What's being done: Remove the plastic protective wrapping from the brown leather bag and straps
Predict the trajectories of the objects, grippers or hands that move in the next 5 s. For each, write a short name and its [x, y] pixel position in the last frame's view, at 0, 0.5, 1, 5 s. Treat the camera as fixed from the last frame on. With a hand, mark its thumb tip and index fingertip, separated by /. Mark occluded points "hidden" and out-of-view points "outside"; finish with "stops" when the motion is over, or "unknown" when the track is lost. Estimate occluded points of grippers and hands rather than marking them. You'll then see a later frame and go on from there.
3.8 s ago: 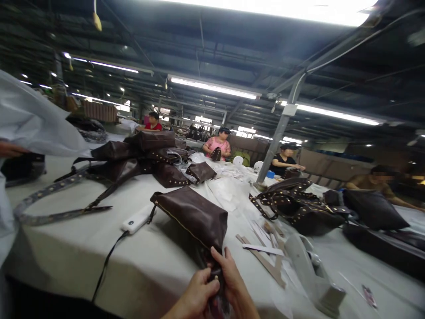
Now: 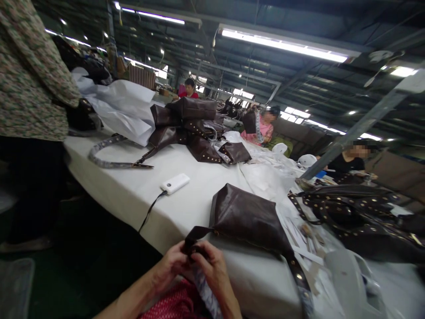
brown leather bag with studded strap: [246, 219] [247, 222] [249, 219] [239, 184]
left hand: [193, 259]/[198, 248] [200, 240]/[199, 259] [203, 241]/[202, 254] [244, 213]/[245, 216]
right hand: [194, 255]/[191, 256] [203, 282]/[204, 288] [201, 279]/[199, 275] [308, 311]/[295, 300]

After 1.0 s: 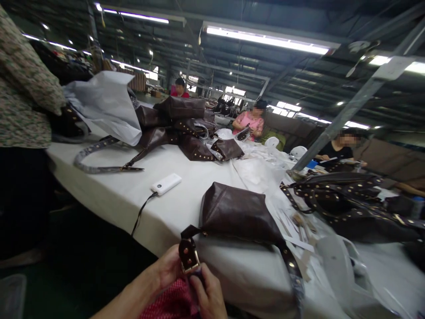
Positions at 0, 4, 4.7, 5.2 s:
brown leather bag with studded strap: [238, 214] [229, 180] stops
left hand: [193, 239]/[193, 252] [235, 208]/[236, 211] [253, 217]/[249, 218] [254, 214]/[253, 218]
right hand: [192, 277]/[191, 273] [298, 298]/[286, 289] [331, 280]/[323, 270] [328, 272]/[322, 274]

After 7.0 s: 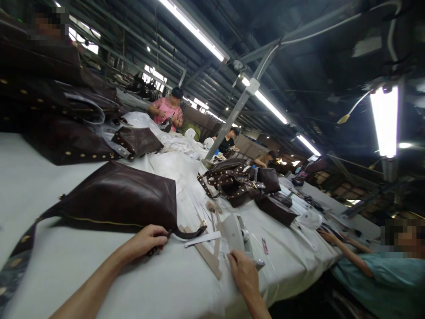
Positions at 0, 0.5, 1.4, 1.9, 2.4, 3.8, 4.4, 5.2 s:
brown leather bag with studded strap: [123, 198] [126, 201] [125, 200] [126, 200] [125, 201] [139, 197] stops
small clear plastic wrap: hidden hidden [162, 255] [160, 258] [158, 258] [146, 264] [147, 260] [146, 259]
left hand: [166, 241]/[166, 246] [161, 248]/[166, 244] [166, 246]/[167, 247] [166, 245]/[165, 245] [165, 249]/[164, 248] [160, 254]/[151, 252] [158, 252]/[150, 249] [156, 250]/[148, 247]

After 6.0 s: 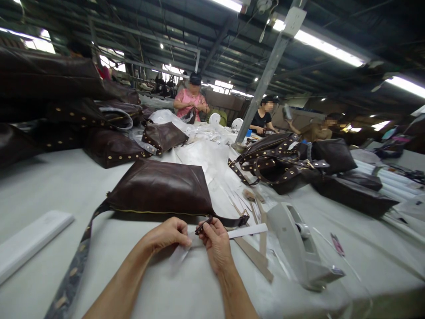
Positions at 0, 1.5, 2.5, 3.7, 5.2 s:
brown leather bag with studded strap: [163, 189] [162, 190] [159, 192] [161, 199] [163, 198]
small clear plastic wrap: [182, 249] [185, 247] [195, 240] [201, 243] hidden
left hand: [191, 244]/[183, 240] [195, 235]/[194, 239] [193, 231]/[194, 236] [198, 240]/[197, 249] [189, 236]/[190, 239]
right hand: [204, 223]/[206, 222] [202, 226]/[205, 224] [212, 227]/[207, 220] [212, 238]/[207, 234] [199, 237]/[192, 238]

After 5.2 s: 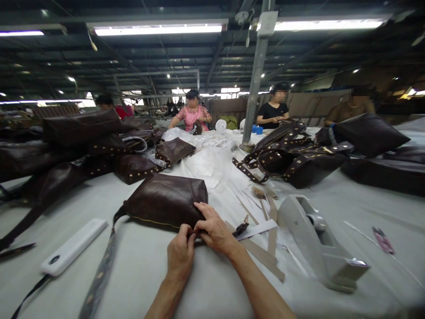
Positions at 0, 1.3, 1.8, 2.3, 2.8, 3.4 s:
brown leather bag with studded strap: [167, 201] [167, 203] [157, 201] [157, 200] [163, 204] [164, 203]
left hand: [192, 233]/[193, 236] [204, 238]/[198, 247] [203, 240]/[197, 247] [201, 238]/[198, 247] [195, 242]/[196, 248] [195, 243]/[199, 251]
right hand: [201, 234]/[194, 234] [244, 218]/[237, 217] [332, 230]/[340, 240] unknown

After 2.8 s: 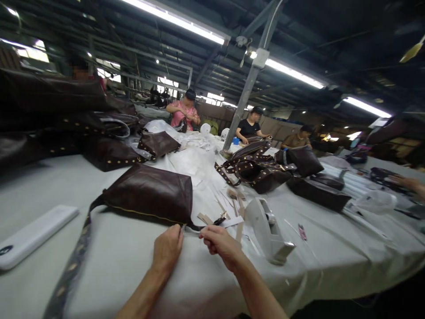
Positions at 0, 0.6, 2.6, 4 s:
piece of clear tape: [193, 231] [185, 227] hidden hidden
left hand: [181, 231]/[180, 237] [180, 233]/[182, 239] [184, 226]/[179, 227] [183, 233]/[184, 227]
right hand: [204, 235]/[204, 240] [188, 228]/[186, 235] [185, 230]/[189, 228] [184, 219]/[187, 228]

